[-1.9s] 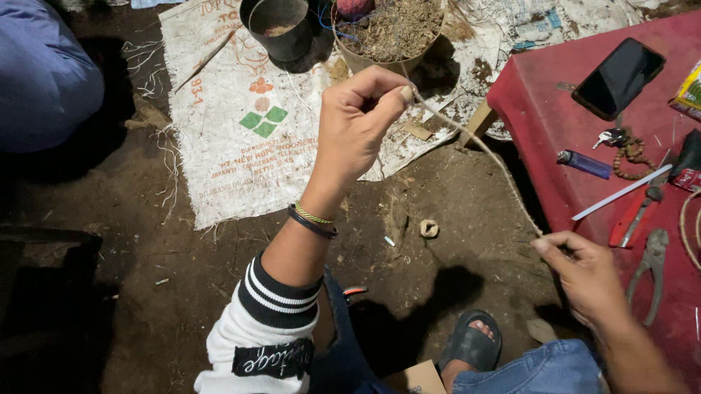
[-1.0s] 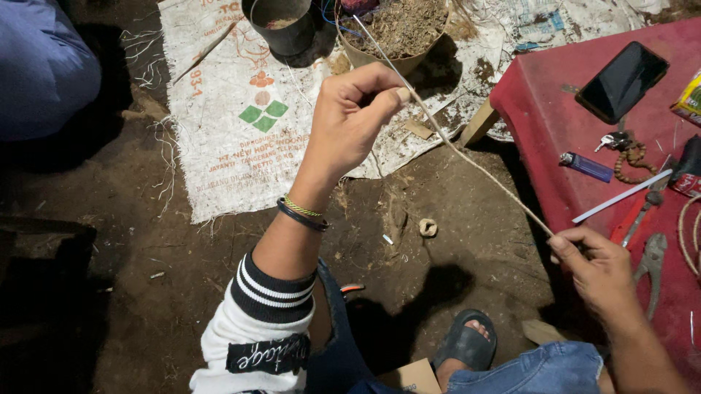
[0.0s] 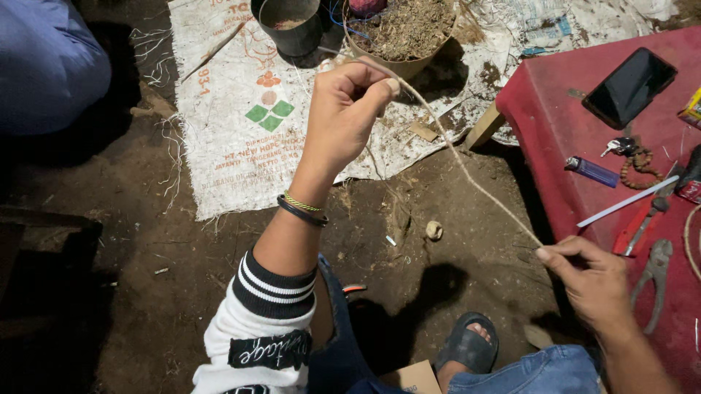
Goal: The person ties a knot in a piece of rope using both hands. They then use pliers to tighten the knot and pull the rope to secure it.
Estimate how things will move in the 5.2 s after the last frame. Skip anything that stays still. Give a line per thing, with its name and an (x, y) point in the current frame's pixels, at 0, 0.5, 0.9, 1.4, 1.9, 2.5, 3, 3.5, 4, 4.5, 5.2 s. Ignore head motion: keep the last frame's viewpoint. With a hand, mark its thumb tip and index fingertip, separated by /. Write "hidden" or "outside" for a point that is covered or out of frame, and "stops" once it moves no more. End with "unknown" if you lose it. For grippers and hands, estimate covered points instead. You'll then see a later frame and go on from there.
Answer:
twine-wrapped wire: (467, 175) (451, 178) (488, 164) (464, 166) (488, 154) (466, 168) (479, 169) (485, 162) (451, 173) (473, 160) (473, 162)
left hand: (392, 84)/(395, 91) (394, 89)/(401, 95) (387, 82)/(395, 83) (400, 84)/(403, 90) (397, 82)/(401, 84) (399, 82)/(399, 93) (397, 87)/(402, 89) (398, 90)/(404, 96) (379, 76)/(382, 86) (381, 85)/(384, 92) (369, 73)/(373, 84)
right hand: (545, 256)/(546, 254) (522, 268)/(523, 272) (562, 242)/(544, 248) (529, 251)/(529, 252) (545, 243)/(531, 247) (530, 251)/(528, 254) (543, 244)/(538, 251) (532, 246)/(532, 252) (529, 257)/(530, 254) (536, 246)/(540, 246) (544, 252)/(535, 256)

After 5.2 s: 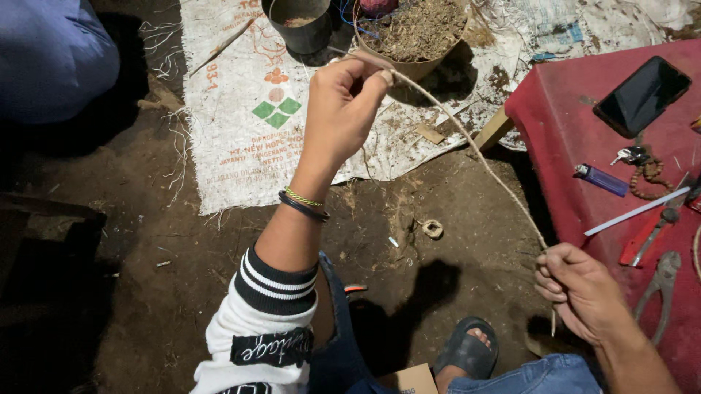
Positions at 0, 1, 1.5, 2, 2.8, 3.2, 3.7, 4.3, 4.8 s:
twine-wrapped wire: (485, 165) (451, 184) (473, 169) (449, 180) (496, 161) (454, 188) (494, 159) (455, 182) (487, 163)
left hand: (385, 73)/(387, 83) (369, 49)/(370, 75) (383, 65)/(383, 78) (371, 59)/(366, 81) (394, 94)/(393, 96) (380, 73)/(385, 84) (391, 88)/(400, 93) (385, 85)/(393, 95) (379, 84)/(386, 90)
right hand: (554, 259)/(544, 263) (526, 282)/(525, 280) (543, 259)/(527, 263) (532, 269)/(537, 273) (564, 249)/(550, 260) (537, 285)/(536, 285) (558, 255)/(555, 250) (528, 268)/(527, 263) (588, 253)/(569, 258)

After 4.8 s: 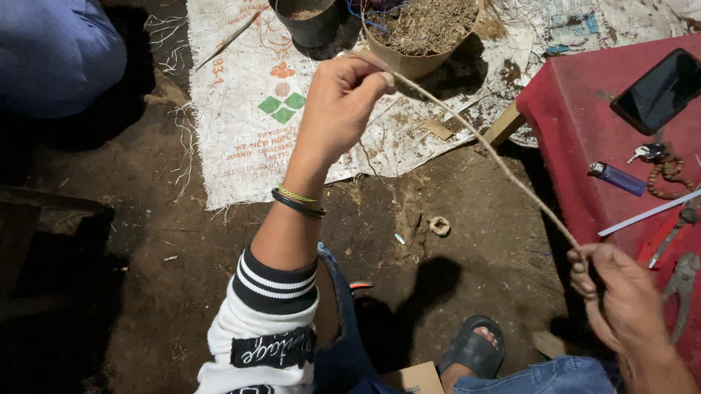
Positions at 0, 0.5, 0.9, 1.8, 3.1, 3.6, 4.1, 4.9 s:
twine-wrapped wire: (498, 160) (466, 177) (448, 190) (503, 184) (474, 191) (471, 177) (455, 184) (469, 176)
left hand: (388, 78)/(395, 84) (372, 63)/(382, 77) (377, 72)/(388, 79) (435, 101)/(435, 104) (424, 97)/(425, 108) (424, 102)/(423, 103) (419, 97)/(419, 106) (425, 91)/(423, 95)
right hand: (601, 252)/(581, 257) (550, 270)/(552, 265) (519, 274)/(494, 271) (542, 248)/(531, 241) (512, 245)/(512, 236) (472, 215)/(465, 218) (477, 219)/(474, 225) (471, 212)/(470, 219)

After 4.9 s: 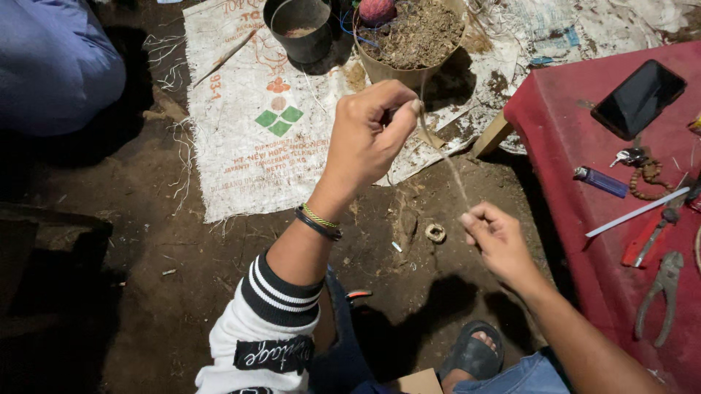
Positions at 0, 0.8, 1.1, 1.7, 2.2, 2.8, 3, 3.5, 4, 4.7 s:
twine-wrapped wire: (458, 182) (480, 173) (443, 197) (446, 198) (453, 187) (444, 191) (456, 181) (462, 184) (483, 177) (440, 174)
left hand: (413, 102)/(411, 106) (405, 93)/(411, 102) (406, 94)/(405, 101) (415, 96)/(416, 104) (410, 90)/(415, 97) (407, 94)/(410, 101) (413, 99)/(410, 105) (422, 110)/(421, 114) (417, 108)/(415, 110) (363, 77)/(361, 83)
right hand: (463, 218)/(462, 224) (491, 211)/(491, 215) (466, 235)/(470, 239) (467, 232)/(470, 238) (476, 229)/(472, 232) (470, 229)/(470, 233) (472, 213)/(471, 218) (471, 212)/(468, 213) (498, 201)/(498, 200) (481, 234)/(474, 221)

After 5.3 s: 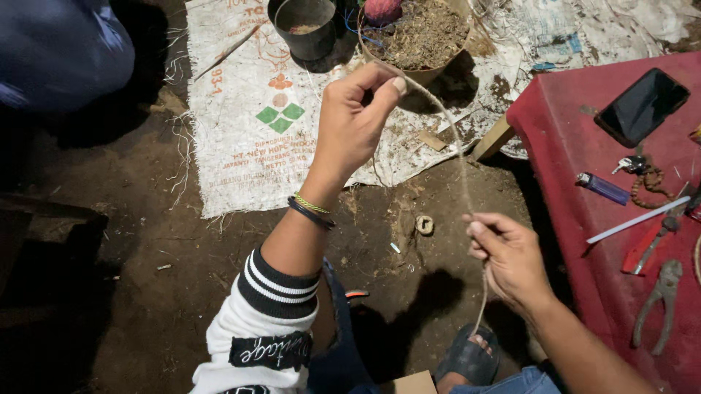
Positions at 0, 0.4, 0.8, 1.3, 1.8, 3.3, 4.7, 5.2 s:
twine-wrapped wire: (463, 175) (446, 184) (428, 203) (476, 180) (441, 187) (455, 186) (485, 175) (447, 189)
left hand: (399, 85)/(401, 92) (394, 85)/(397, 94) (400, 106)/(400, 118) (379, 101)/(382, 104) (407, 96)/(410, 102) (387, 85)/(388, 94) (401, 98)/(402, 106) (409, 102)/(409, 110)
right hand: (475, 227)/(467, 217) (488, 239)/(489, 225) (472, 261)/(462, 256) (499, 218)/(486, 223) (462, 238)/(460, 238) (487, 244)/(476, 240) (510, 218)/(503, 216) (461, 236)/(458, 247)

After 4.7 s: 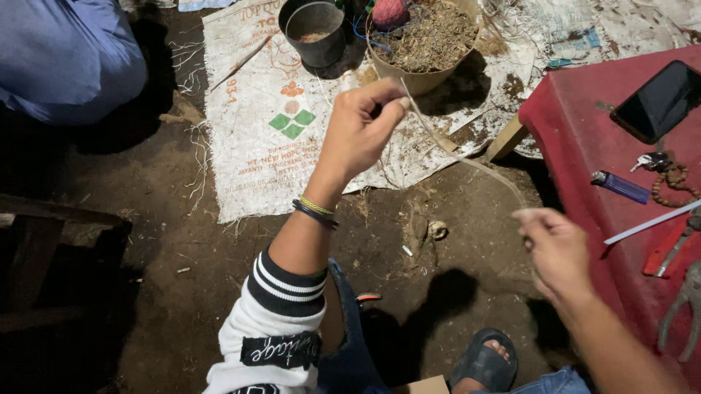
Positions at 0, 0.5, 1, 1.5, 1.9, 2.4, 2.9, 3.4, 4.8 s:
twine-wrapped wire: (493, 174) (455, 190) (472, 184) (489, 180) (447, 192) (447, 192) (498, 162) (446, 195) (463, 187)
left hand: (403, 101)/(404, 108) (410, 105)/(412, 112) (394, 91)/(397, 97) (385, 90)/(387, 94) (393, 112)/(394, 107) (389, 81)/(394, 90) (387, 96)/(391, 89) (398, 100)/(401, 105) (417, 116)/(417, 124)
right hand: (523, 218)/(516, 215) (473, 236)/(471, 248) (519, 230)/(518, 227) (541, 224)/(538, 227) (468, 238)/(465, 231) (483, 257)/(473, 250) (526, 213)/(515, 214) (474, 245)/(472, 247) (482, 226)/(474, 226)

